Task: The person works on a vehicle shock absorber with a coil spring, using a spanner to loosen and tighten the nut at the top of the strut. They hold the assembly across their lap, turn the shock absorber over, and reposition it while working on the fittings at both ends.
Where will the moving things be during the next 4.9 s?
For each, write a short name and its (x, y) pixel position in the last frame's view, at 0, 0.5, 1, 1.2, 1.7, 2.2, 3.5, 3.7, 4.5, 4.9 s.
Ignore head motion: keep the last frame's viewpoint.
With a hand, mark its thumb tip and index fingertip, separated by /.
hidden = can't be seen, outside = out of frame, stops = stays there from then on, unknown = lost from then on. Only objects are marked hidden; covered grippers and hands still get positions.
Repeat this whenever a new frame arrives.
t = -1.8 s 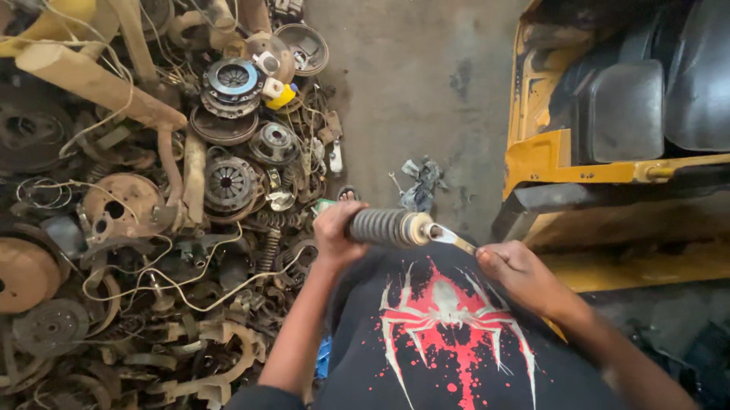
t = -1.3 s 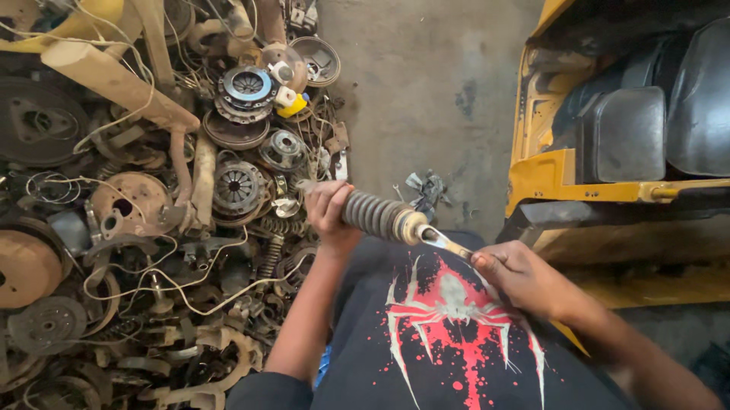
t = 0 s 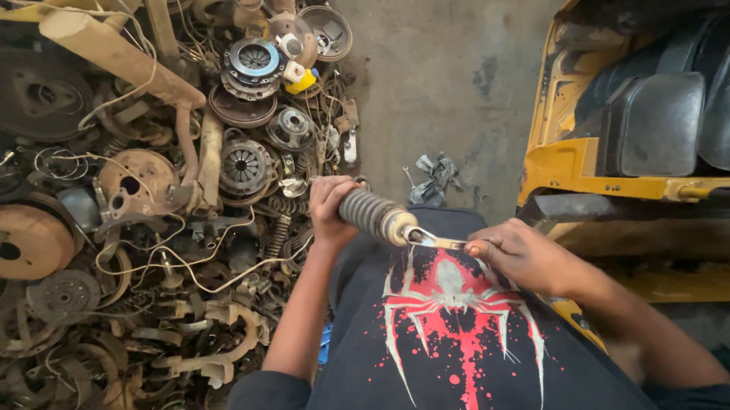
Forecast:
shock absorber coil spring: (364, 211) (361, 206) (360, 199) (365, 204) (383, 195) (403, 198) (403, 200) (405, 200) (395, 194) (390, 195)
silver ring spanner: (470, 246) (468, 242) (466, 235) (474, 233) (584, 119) (608, 155) (573, 162) (558, 166) (611, 125) (517, 190)
shock absorber damper strut: (316, 187) (310, 182) (306, 177) (315, 179) (431, 201) (456, 199) (458, 212) (460, 216) (322, 175) (323, 180)
round top cap with bush: (399, 227) (399, 218) (400, 210) (401, 218) (422, 199) (448, 198) (449, 209) (450, 212) (451, 202) (438, 200)
left hand: (365, 190)/(355, 185) (365, 181)/(347, 180) (366, 177)/(346, 175) (368, 183)/(356, 178) (381, 197)/(377, 174) (392, 203)/(392, 177) (396, 200)/(394, 177) (399, 198)/(393, 176) (375, 192)/(375, 170) (377, 196)/(374, 174)
right hand: (465, 246)/(463, 245) (465, 242)/(472, 267) (464, 235)/(486, 258) (473, 237)/(494, 252) (590, 127)/(576, 125) (663, 122)/(622, 171) (614, 121)/(593, 172) (599, 126)/(582, 169) (631, 134)/(581, 147) (498, 202)/(488, 181)

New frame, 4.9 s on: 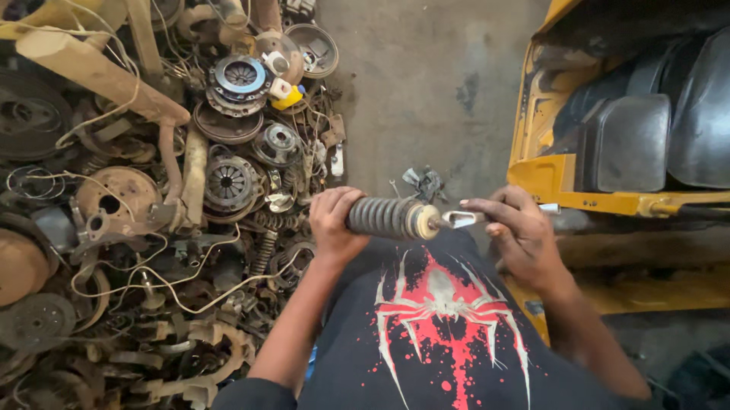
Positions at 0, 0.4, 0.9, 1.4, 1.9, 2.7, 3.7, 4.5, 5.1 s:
shock absorber coil spring: (376, 216) (379, 221) (380, 218) (378, 199) (385, 214) (402, 222) (381, 212) (369, 214) (358, 218)
silver ring spanner: (500, 213) (485, 241) (479, 252) (484, 228) (497, 246) (501, 241) (488, 249) (482, 236) (477, 241)
shock absorber damper strut: (310, 202) (317, 196) (312, 187) (282, 184) (275, 182) (301, 204) (280, 207) (267, 212) (260, 220)
round top cap with bush: (424, 221) (425, 233) (429, 236) (440, 206) (449, 231) (464, 230) (440, 211) (428, 213) (416, 214)
left hand: (364, 217)/(360, 196) (370, 216)/(365, 197) (362, 213)/(364, 192) (352, 185)/(347, 174) (364, 201)/(355, 180) (371, 218)/(375, 194) (348, 213)/(351, 189) (337, 220)/(338, 194) (329, 224)/(329, 197)
right hand: (482, 225)/(471, 204) (478, 241)/(488, 240) (472, 251)/(478, 247) (480, 220)/(480, 239) (492, 245)/(495, 248) (474, 229)/(486, 230) (462, 227)/(468, 209) (443, 216)/(448, 203) (441, 228)/(441, 203)

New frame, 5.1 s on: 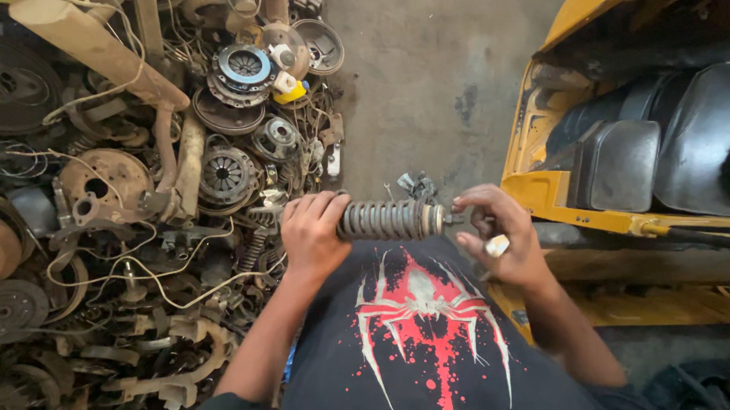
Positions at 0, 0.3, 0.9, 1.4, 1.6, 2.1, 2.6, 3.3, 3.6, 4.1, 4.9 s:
silver ring spanner: (494, 249) (486, 241) (470, 240) (490, 247) (478, 252) (489, 248) (483, 255) (489, 255) (489, 248) (482, 244) (484, 251)
right hand: (458, 235)/(460, 210) (454, 234)/(455, 206) (444, 226)/(446, 212) (455, 239)/(455, 213) (453, 236)/(461, 220) (455, 226)/(462, 218) (448, 235)/(456, 223) (453, 248)/(466, 216) (455, 227)/(467, 225) (450, 222)/(459, 221) (452, 237)/(461, 227)

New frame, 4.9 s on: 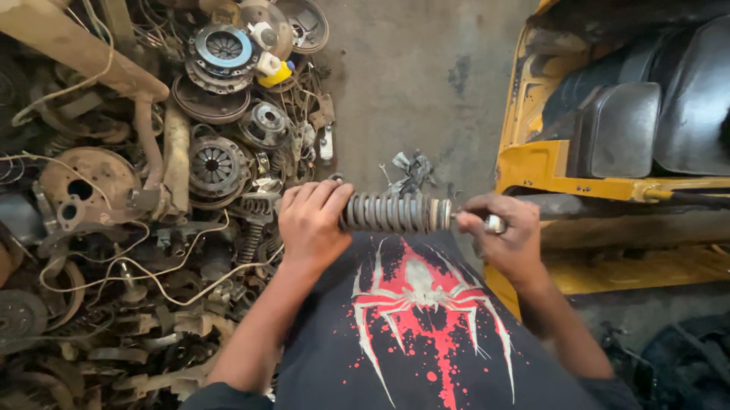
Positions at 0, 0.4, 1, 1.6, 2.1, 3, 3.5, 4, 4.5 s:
silver ring spanner: (490, 230) (496, 227) (487, 221) (493, 229) (498, 227) (517, 233) (477, 224) (480, 221) (491, 224)
shock absorber damper strut: (271, 202) (273, 201) (273, 197) (277, 190) (284, 187) (296, 188) (293, 190) (289, 197) (297, 205)
round top cap with bush: (439, 214) (439, 214) (438, 213) (447, 204) (450, 204) (447, 207) (449, 206) (443, 210) (448, 213)
left hand: (341, 213)/(348, 189) (340, 214)/(348, 188) (342, 214)/(349, 185) (349, 208)/(355, 182) (352, 204)/(361, 179) (353, 212)/(363, 182) (353, 208)/(363, 184) (352, 217)/(358, 187) (354, 222)/(365, 191)
right hand: (456, 218)/(466, 207) (452, 229)/(467, 204) (454, 218)/(465, 206) (464, 213)/(469, 206) (469, 210)/(471, 201) (486, 215)/(492, 209) (443, 224)/(452, 191) (444, 234)/(442, 188) (451, 233)/(453, 196)

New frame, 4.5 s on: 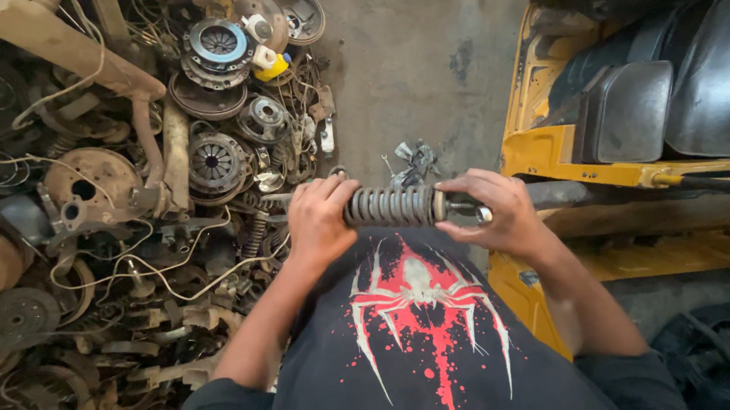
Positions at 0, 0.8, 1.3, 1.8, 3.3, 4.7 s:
shock absorber coil spring: (381, 206) (410, 210) (410, 194) (297, 106) (421, 194) (346, 147)
silver ring spanner: (482, 215) (515, 224) (513, 220) (540, 201) (479, 198) (509, 171)
shock absorber damper strut: (282, 200) (303, 197) (296, 205) (265, 181) (338, 162) (338, 162)
round top cap with bush: (440, 205) (478, 212) (535, 183) (532, 198) (472, 188) (525, 150)
left hand: (347, 216)/(356, 184) (378, 219)/(393, 193) (378, 216)/(386, 177) (313, 138)/(294, 112) (401, 226)/(413, 187) (360, 159)/(356, 155)
right hand: (442, 225)/(443, 187) (481, 231)/(481, 194) (564, 172)/(522, 171) (546, 181)/(523, 194) (450, 210)/(454, 168) (493, 147)/(514, 133)

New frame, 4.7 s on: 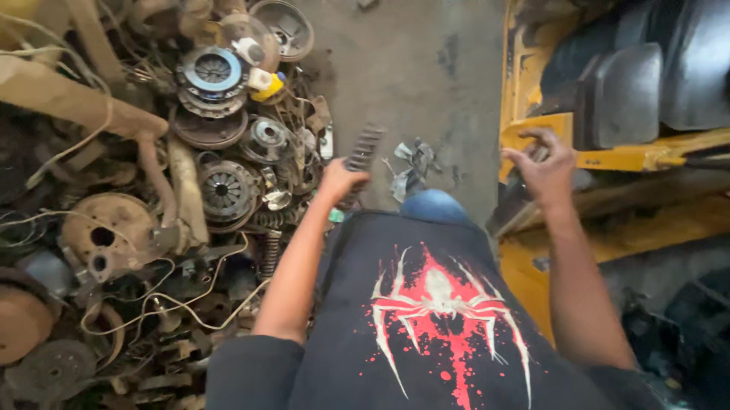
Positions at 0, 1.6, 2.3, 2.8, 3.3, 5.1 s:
shock absorber coil spring: (358, 165) (368, 68) (353, 77) (355, 55) (356, 104) (423, 88)
silver ring spanner: (522, 173) hidden hidden outside (349, 33) (457, 83)
shock absorber damper strut: (340, 170) (340, 170) (340, 170) (340, 170) (340, 170) (362, 159)
round top cap with bush: (536, 153) hidden hidden outside (360, 61) (447, 60)
grey tubular dust sleeve: (366, 3) hidden hidden outside (301, 51) hidden
left hand: (374, 175)/(368, 171) (375, 70)/(361, 76) (359, 81)/(345, 84) (362, 59)/(346, 58) (359, 111)/(343, 105) (356, 163)/(347, 155)

